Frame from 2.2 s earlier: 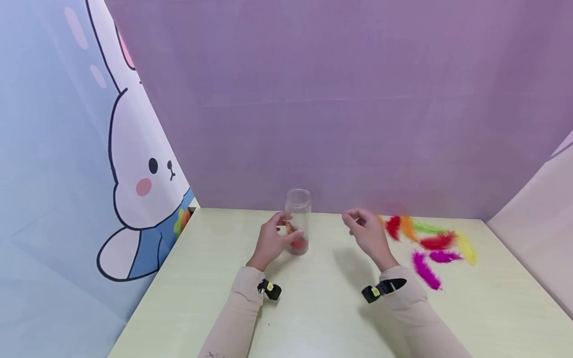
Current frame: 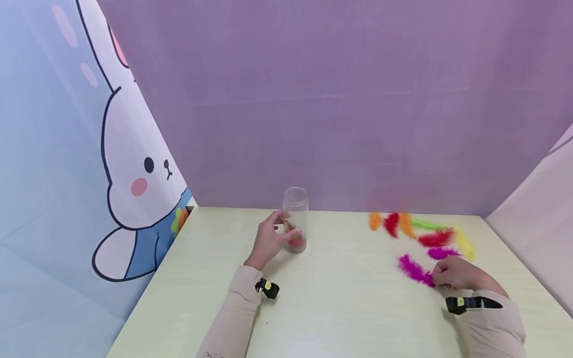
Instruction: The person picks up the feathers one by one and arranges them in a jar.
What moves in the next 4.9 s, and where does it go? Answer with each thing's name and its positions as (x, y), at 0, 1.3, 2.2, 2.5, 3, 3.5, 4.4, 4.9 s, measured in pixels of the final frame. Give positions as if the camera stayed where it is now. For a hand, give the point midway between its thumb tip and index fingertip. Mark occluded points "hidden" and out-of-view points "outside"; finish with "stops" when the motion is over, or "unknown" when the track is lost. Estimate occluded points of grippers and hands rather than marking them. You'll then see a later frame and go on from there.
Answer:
large magenta feather: (416, 271) (401, 235) (396, 226) (395, 225) (392, 222) (380, 211) (350, 182) (337, 178)
right hand: (437, 283) (420, 236) (414, 228) (410, 226) (406, 220) (396, 208) (368, 180) (354, 175)

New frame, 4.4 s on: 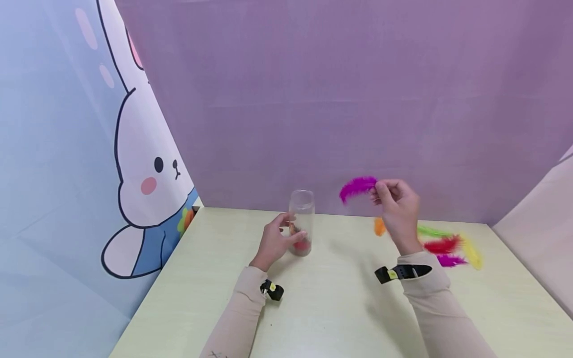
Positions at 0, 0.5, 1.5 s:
large magenta feather: (357, 186) (344, 182) (318, 183)
right hand: (375, 185) (361, 179) (333, 179)

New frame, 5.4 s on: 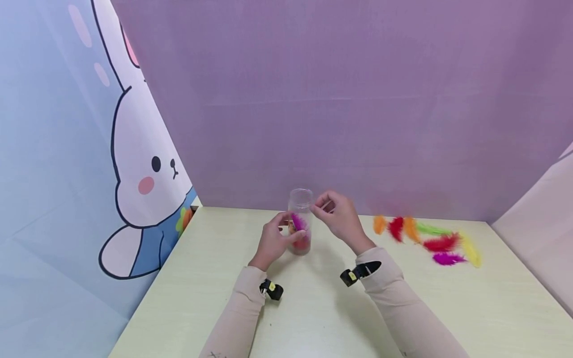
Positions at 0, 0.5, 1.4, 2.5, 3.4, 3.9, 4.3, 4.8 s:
small magenta feather: (448, 259) (448, 259) (448, 259) hidden hidden (445, 252) (437, 246) (418, 237)
right hand: (312, 209) (327, 218) (395, 229) (434, 260) (442, 259) (455, 244) (445, 237) (430, 230)

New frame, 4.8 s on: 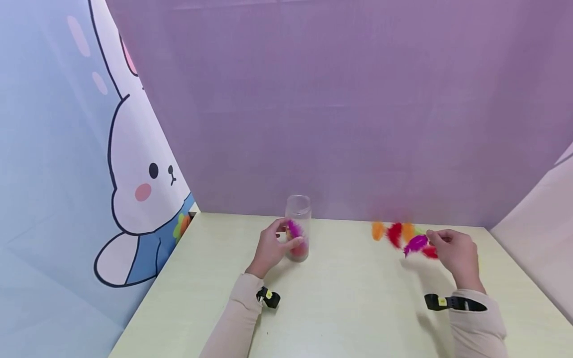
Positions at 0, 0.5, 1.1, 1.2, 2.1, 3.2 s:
small magenta feather: (415, 244) (404, 237) (381, 228) (376, 225) (338, 195) (312, 195)
right hand: (429, 236) (417, 229) (396, 220) (391, 218) (354, 186) (324, 186)

